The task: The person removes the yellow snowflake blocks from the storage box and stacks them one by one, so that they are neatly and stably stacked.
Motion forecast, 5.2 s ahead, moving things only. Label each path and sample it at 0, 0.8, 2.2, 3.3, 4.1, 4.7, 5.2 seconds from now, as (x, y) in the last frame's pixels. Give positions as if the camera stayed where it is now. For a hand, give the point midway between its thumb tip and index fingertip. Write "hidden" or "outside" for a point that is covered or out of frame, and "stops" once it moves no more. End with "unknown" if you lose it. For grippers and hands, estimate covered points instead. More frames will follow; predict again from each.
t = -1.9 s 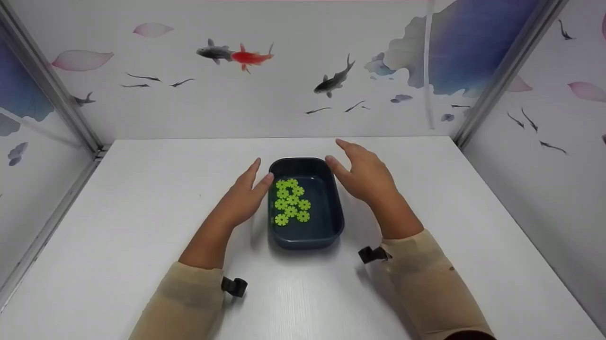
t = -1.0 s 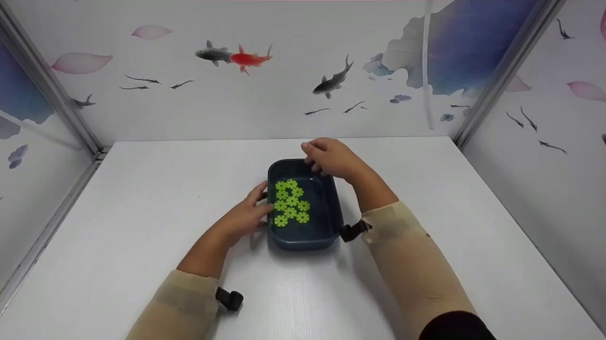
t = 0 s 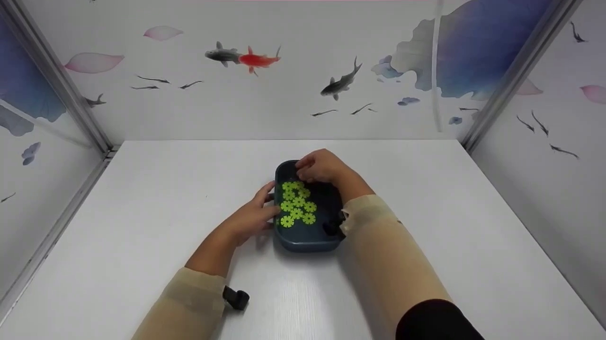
yellow snowflake block: (298, 186) (298, 186) (297, 188) (299, 187) (296, 169) (331, 158) (354, 168)
right hand: (303, 173) (302, 182) (301, 186) (303, 182) (302, 161) (338, 150) (362, 162)

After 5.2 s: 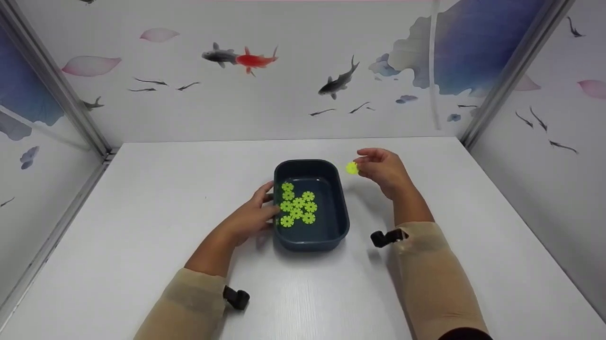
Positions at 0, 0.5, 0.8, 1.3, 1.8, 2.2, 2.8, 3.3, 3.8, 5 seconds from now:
yellow snowflake block: (352, 167) (359, 186) stops
yellow snowflake block: (308, 196) (308, 196) (308, 196) (308, 196) (308, 196) (308, 196) (308, 196) (308, 196) (306, 195) (302, 185)
right hand: (361, 161) (368, 176) (369, 179) (369, 175) (339, 161) (314, 161) (303, 177) (307, 190) (307, 193) (301, 185)

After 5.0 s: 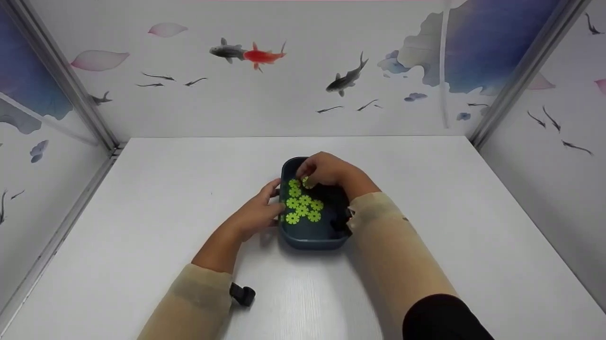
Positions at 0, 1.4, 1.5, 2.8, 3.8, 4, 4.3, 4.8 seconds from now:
yellow snowflake block: (309, 182) (361, 168) (364, 170) (366, 186) stops
right hand: (307, 182) (364, 160) (367, 162) (375, 180) (367, 188) (367, 188) (366, 187) (363, 173)

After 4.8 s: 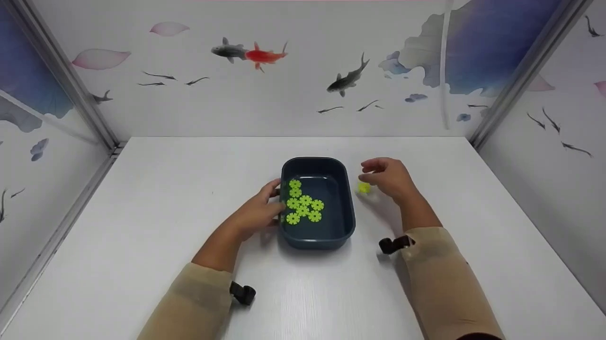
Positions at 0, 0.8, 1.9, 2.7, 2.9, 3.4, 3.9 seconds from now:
yellow snowflake block: (305, 200) (305, 200) (306, 201) (304, 196) (302, 194) (297, 172) (324, 164)
right hand: (364, 173) (318, 173) (310, 198) (309, 196) (309, 194) (303, 169) (330, 159)

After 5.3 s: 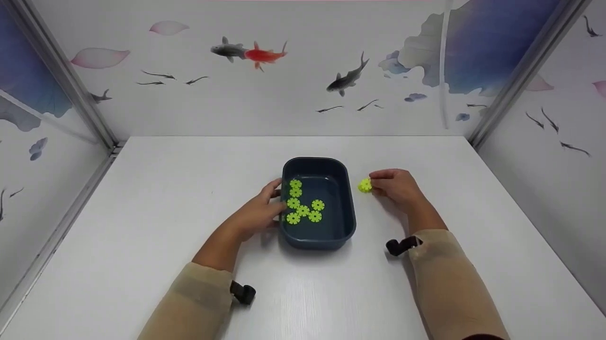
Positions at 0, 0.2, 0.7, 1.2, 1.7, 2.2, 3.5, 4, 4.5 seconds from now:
right hand: (374, 181) (374, 181) (374, 181) (370, 174) (330, 167) (312, 177) (314, 200) stops

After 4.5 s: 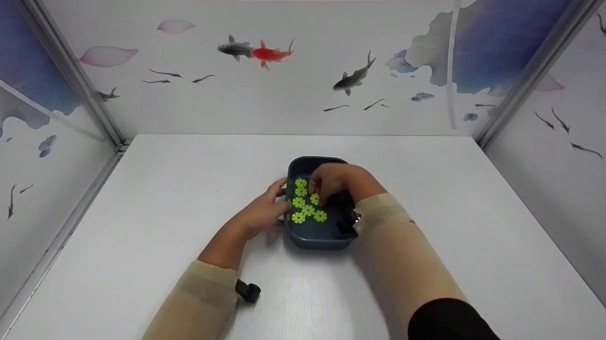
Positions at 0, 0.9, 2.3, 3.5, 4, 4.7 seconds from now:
yellow snowflake block: (315, 198) (306, 168) (372, 180) (369, 187) (369, 187) hidden
right hand: (321, 200) (312, 167) (380, 178) (379, 178) (348, 167) (313, 174)

